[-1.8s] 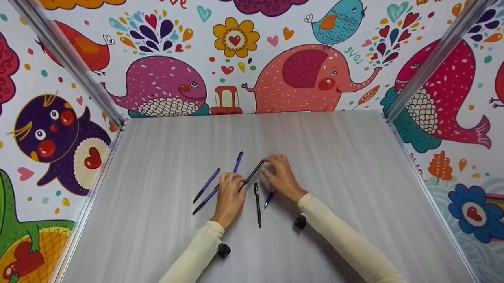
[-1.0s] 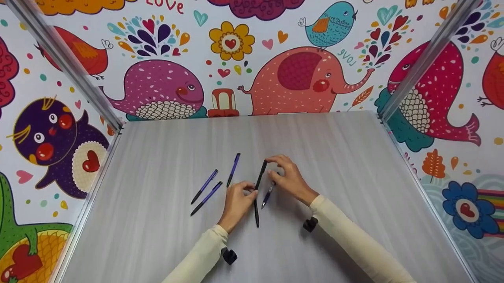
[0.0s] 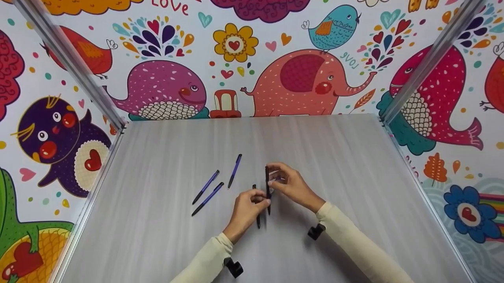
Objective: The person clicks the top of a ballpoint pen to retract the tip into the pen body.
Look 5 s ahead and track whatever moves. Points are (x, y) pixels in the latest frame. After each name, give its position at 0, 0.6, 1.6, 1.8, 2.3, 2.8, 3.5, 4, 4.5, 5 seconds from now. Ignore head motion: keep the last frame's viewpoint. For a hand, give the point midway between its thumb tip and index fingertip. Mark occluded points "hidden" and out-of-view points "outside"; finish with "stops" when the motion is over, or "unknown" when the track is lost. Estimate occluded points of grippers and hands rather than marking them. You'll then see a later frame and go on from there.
black ballpoint pen: (268, 189) (268, 193) (266, 194) (266, 193) (256, 195) (249, 199) (245, 202) (246, 203) (245, 203) (240, 204)
left hand: (269, 203) (270, 204) (268, 205) (267, 203) (258, 205) (250, 209) (246, 212) (246, 213) (247, 212) (244, 205)
right hand: (267, 178) (265, 181) (264, 183) (263, 181) (254, 183) (248, 185) (245, 188) (246, 190) (247, 190) (248, 184)

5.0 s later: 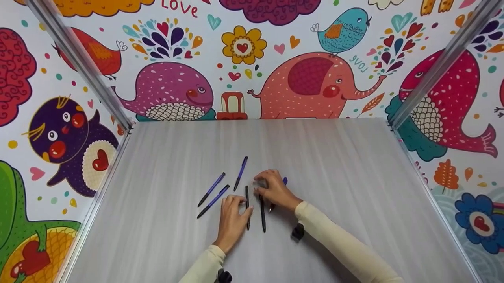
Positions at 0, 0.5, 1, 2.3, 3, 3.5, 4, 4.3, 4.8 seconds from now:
purple pen with black grip: (240, 174) (240, 174) (240, 174) (243, 168) (267, 169) (275, 175) (279, 180) (280, 185) (283, 189)
left hand: (250, 208) (244, 191) (241, 183) (240, 181) (264, 185) (273, 192) (278, 195) (280, 196) (284, 200)
right hand: (254, 188) (254, 175) (251, 166) (246, 162) (268, 161) (277, 167) (280, 170) (280, 173) (279, 178)

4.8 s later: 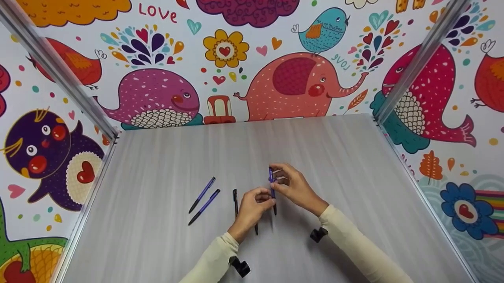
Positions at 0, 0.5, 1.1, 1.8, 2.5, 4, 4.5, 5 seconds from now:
purple pen with black grip: (272, 190) (273, 194) (271, 199) (261, 196) (245, 201) (221, 210) stops
left hand: (274, 202) (276, 204) (273, 208) (263, 205) (246, 209) (220, 220) (218, 220) (225, 213)
right hand: (269, 179) (270, 182) (267, 187) (258, 183) (244, 188) (230, 200) (229, 200) (237, 191)

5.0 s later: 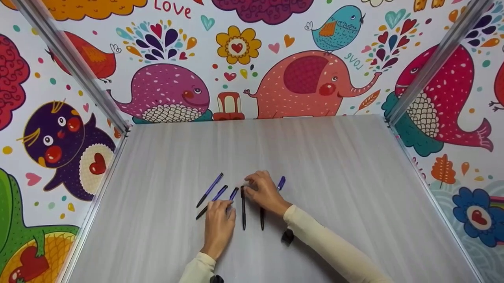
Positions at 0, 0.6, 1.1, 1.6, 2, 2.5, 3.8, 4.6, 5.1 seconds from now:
blue pen with white band: (280, 185) (280, 185) (276, 196) (277, 194) (277, 193) (278, 193) (283, 189) (284, 193) (282, 196)
left hand: (233, 209) (256, 205) (267, 203) (270, 201) (270, 200) (272, 204) (280, 202) (283, 204) (282, 206)
right hand: (245, 188) (275, 178) (284, 181) (284, 182) (283, 183) (281, 184) (281, 173) (279, 180) (277, 181)

